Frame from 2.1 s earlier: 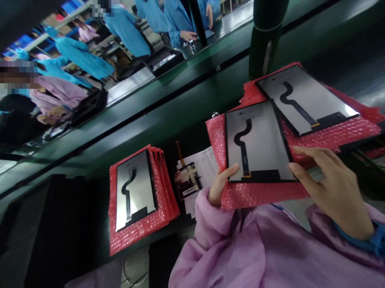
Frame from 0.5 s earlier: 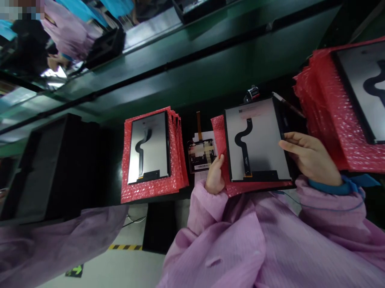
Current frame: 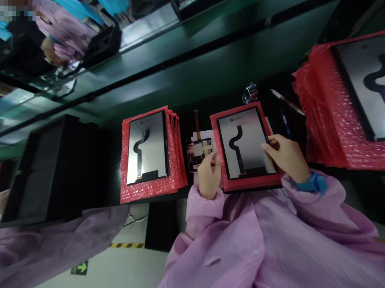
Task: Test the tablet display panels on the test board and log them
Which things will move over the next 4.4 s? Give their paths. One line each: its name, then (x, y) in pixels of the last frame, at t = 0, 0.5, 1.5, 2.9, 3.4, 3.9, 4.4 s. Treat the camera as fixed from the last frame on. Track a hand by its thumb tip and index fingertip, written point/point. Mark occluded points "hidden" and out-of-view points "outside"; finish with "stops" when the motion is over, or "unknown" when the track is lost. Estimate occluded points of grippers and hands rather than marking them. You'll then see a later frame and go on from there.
orange test ribbon cable: (197, 123) (197, 119) (201, 124) hidden hidden hidden (208, 139)
left hand: (219, 154)/(219, 151) (202, 130)/(195, 119) (198, 121)/(203, 123) (220, 143)/(220, 148) (223, 144)/(221, 148) (213, 138)/(213, 140) (214, 167)/(213, 157)
right hand: (262, 145)/(264, 142) (232, 137)/(231, 123) (231, 141)/(233, 115) (224, 144)/(225, 150) (225, 145)/(225, 149) (224, 145)/(223, 147) (232, 130)/(229, 132)

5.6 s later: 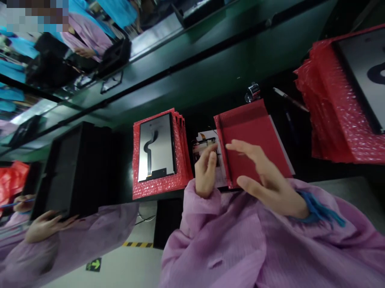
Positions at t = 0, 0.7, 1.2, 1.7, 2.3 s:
tablet display panel with black flex cable: (224, 152) (208, 146) (225, 133) (227, 134) (229, 136)
left hand: (213, 153)/(219, 145) (187, 148)/(200, 139) (208, 145)/(213, 132) unknown
right hand: (239, 174)/(232, 144) (227, 157)/(230, 136) (232, 164)/(248, 116) (219, 148)/(211, 142) (264, 103)/(264, 90)

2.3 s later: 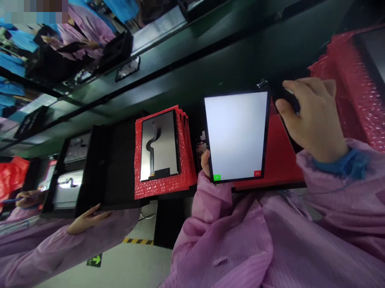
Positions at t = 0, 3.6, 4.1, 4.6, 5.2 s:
tablet display panel with black flex cable: (237, 136) (230, 133) (236, 136) (253, 143) (252, 143)
left hand: (204, 147)/(220, 142) (201, 145)/(218, 132) (219, 138)/(231, 136) (237, 156)/(244, 140) (229, 166)/(221, 156)

